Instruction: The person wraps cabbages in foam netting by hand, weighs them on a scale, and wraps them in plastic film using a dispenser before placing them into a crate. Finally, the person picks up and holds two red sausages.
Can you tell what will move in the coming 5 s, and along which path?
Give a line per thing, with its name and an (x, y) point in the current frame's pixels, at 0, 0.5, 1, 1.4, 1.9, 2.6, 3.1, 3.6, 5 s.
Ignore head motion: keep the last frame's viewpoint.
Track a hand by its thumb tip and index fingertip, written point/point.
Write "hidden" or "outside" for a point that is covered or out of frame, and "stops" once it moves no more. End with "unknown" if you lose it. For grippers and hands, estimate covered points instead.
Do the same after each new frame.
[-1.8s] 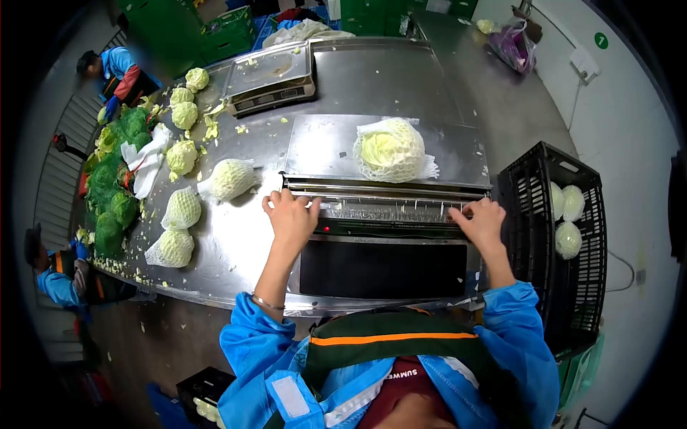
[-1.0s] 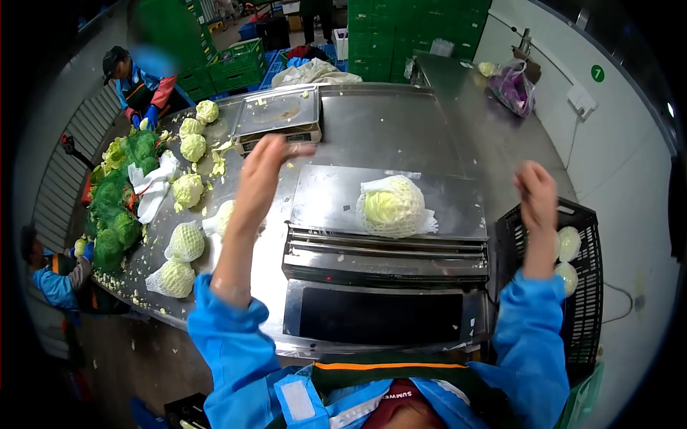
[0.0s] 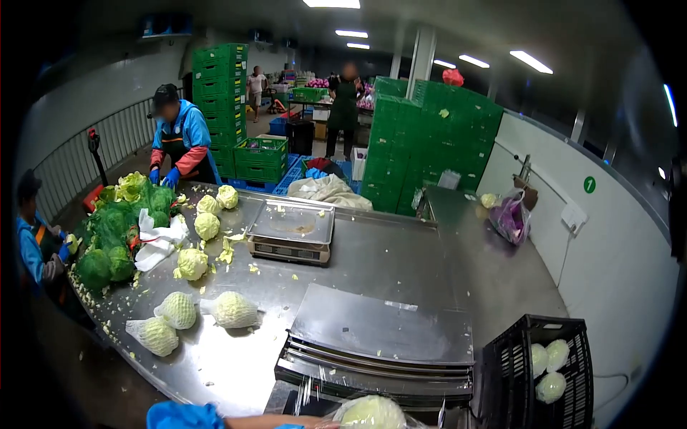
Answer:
pale cabbage in white foam net: (370, 415) (364, 422) outside outside (554, 381) (541, 384) hidden hidden (536, 389)
pale cabbage in white foam net: (233, 310) (233, 310) (233, 310) (233, 310) (233, 310) (233, 310) (238, 309) (240, 283) (380, 315)
clear plastic wrapping film: (370, 410) (367, 420) (374, 380) stops
left hand: (345, 419)/(347, 424) (293, 402)/(302, 410) outside (404, 421)/(415, 420) outside outside (233, 319)/(221, 287) (195, 277)/(223, 275) (361, 339)/(354, 315)
right hand: (410, 426)/outside (442, 423)/outside outside outside (567, 388)/(553, 386) (501, 381)/(515, 370) (494, 373)/(503, 361) (356, 331)/(363, 309) (411, 327)/(410, 321)

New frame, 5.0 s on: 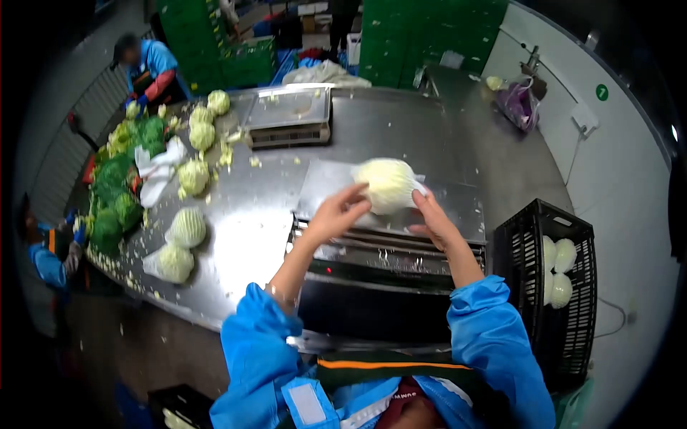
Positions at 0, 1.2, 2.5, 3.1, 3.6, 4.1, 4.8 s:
pale cabbage in white foam net: (385, 184) (415, 205) (427, 245) (390, 306) (379, 354) (422, 359) (533, 277)
clear plastic wrapping film: (389, 258) (385, 262) (431, 249) (394, 305) (389, 263) stops
left hand: (366, 208)/(357, 183) (330, 247)/(317, 247) (394, 267)/(398, 226) (337, 298)/(343, 308) (354, 346)/(357, 345) (428, 313)/(434, 310) (401, 329)/(416, 327)
right hand: (419, 194)/(418, 189) (451, 258)/(463, 265) (434, 261)/(434, 229) (450, 314)/(444, 319) (427, 342)/(415, 342) (457, 361)/(449, 335) (550, 286)/(532, 285)

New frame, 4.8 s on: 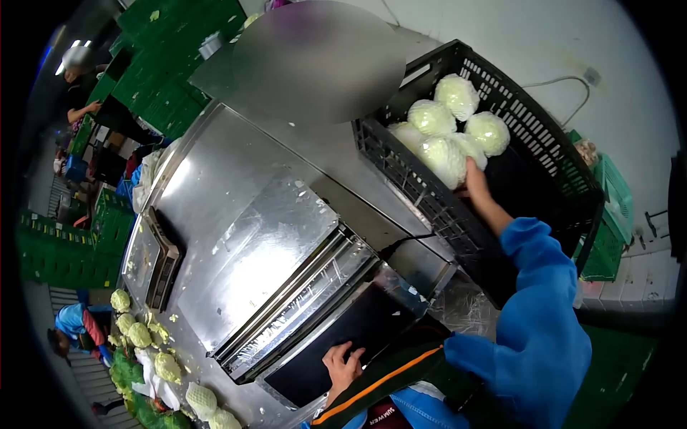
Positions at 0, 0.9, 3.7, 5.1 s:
pale cabbage in white foam net: (223, 421) (223, 421) (214, 415) (221, 298)
left hand: (354, 358)/(361, 349) (356, 359)/(355, 352) outside/(206, 416) (227, 332)/(217, 326)
right hand: (469, 155)/(451, 167) (440, 164)/(435, 149) (300, 301)/(296, 273) (236, 297)/(225, 287)

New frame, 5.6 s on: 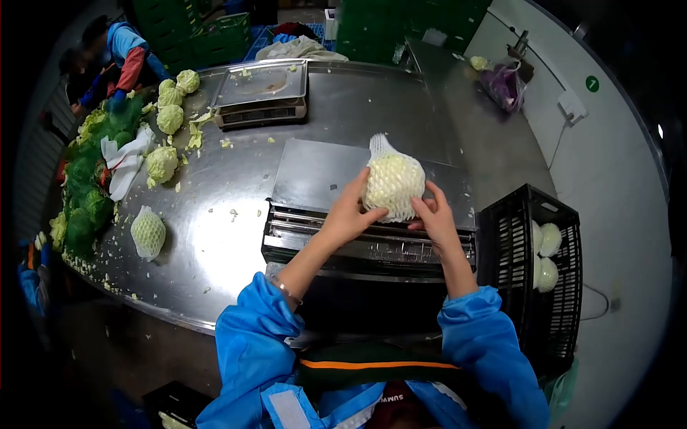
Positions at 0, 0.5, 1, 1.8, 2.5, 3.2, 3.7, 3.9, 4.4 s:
left hand: (381, 208)/(368, 170) (351, 204)/(367, 186) (381, 214)/(376, 179) (311, 239)/(302, 233) (221, 245)/(224, 244) (322, 233)/(317, 222) (316, 231)/(295, 230) (325, 239)/(306, 237) (337, 234)/(327, 239)
right hand: (412, 198)/(421, 183) (422, 179)/(418, 169) (416, 181)/(412, 173) (450, 258)/(455, 257) (446, 228)/(452, 213) (466, 248)/(469, 242) (441, 246)/(449, 250) (438, 247)/(452, 250) (446, 249)/(450, 254)

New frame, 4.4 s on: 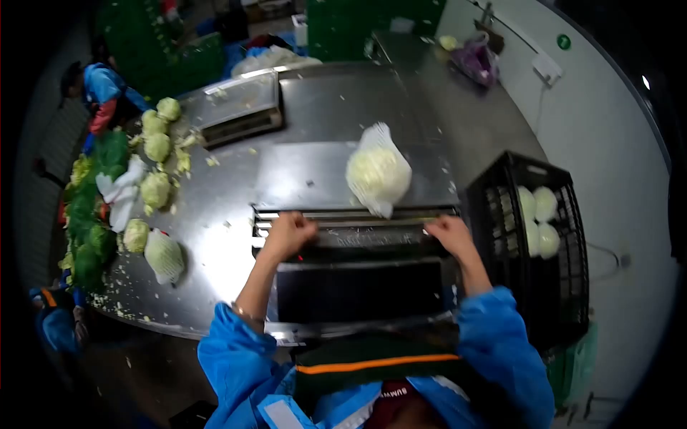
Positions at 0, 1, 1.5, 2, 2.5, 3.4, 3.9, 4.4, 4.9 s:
pale cabbage in white foam net: (378, 173) (383, 187) (373, 308) (369, 329) (403, 339) (548, 274) hidden hidden hidden
green cabbage in white foam net: (164, 256) (164, 256) (164, 256) (164, 256) (164, 256) (164, 256) (164, 256) (152, 261) (183, 210)
clear plastic wrapping film: (371, 234) (388, 191) (377, 308) (373, 327) (405, 336) hidden hidden hidden hidden
left hand: (315, 227)/(307, 233) (362, 218)/(352, 155) (326, 335)/(332, 338) (292, 318)/(303, 329) (391, 295)/(408, 297) (369, 321)/(376, 313) (266, 298)/(254, 287) (146, 252)/(135, 253) (145, 217)/(172, 191)
right hand: (427, 226)/(434, 231) (408, 208)/(398, 185) (426, 325)/(424, 335) (428, 324)/(413, 329) (448, 297)/(425, 294) (557, 278)/(548, 271) (489, 181)/(488, 174) (464, 158)/(470, 150) (389, 177)/(398, 154)

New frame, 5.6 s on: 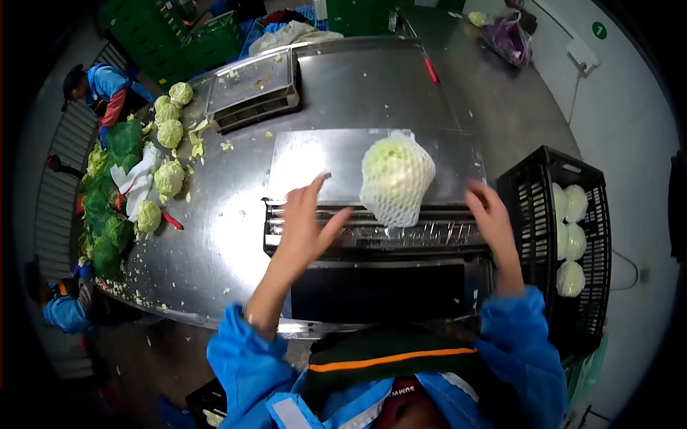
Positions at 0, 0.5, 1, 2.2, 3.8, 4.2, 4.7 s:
green cabbage in white foam net: (396, 177) (396, 177) (396, 177) (396, 177) (397, 161) (405, 291) (393, 307)
clear plastic wrapping film: (392, 233) (388, 238) (373, 211) (392, 215) (395, 159) (400, 280) (393, 307)
left hand: (346, 219)/(323, 180) (325, 231)/(312, 233) (264, 186)/(266, 182) (341, 189)/(345, 190) (374, 189)/(379, 123) (372, 308)/(376, 272) (324, 294)/(328, 295)
right hand: (468, 197)/(467, 187) (452, 230)/(467, 231) (482, 210)/(487, 216) (450, 204)/(446, 204) (422, 140)/(407, 143) (446, 251)/(437, 251) (462, 303)/(459, 313)

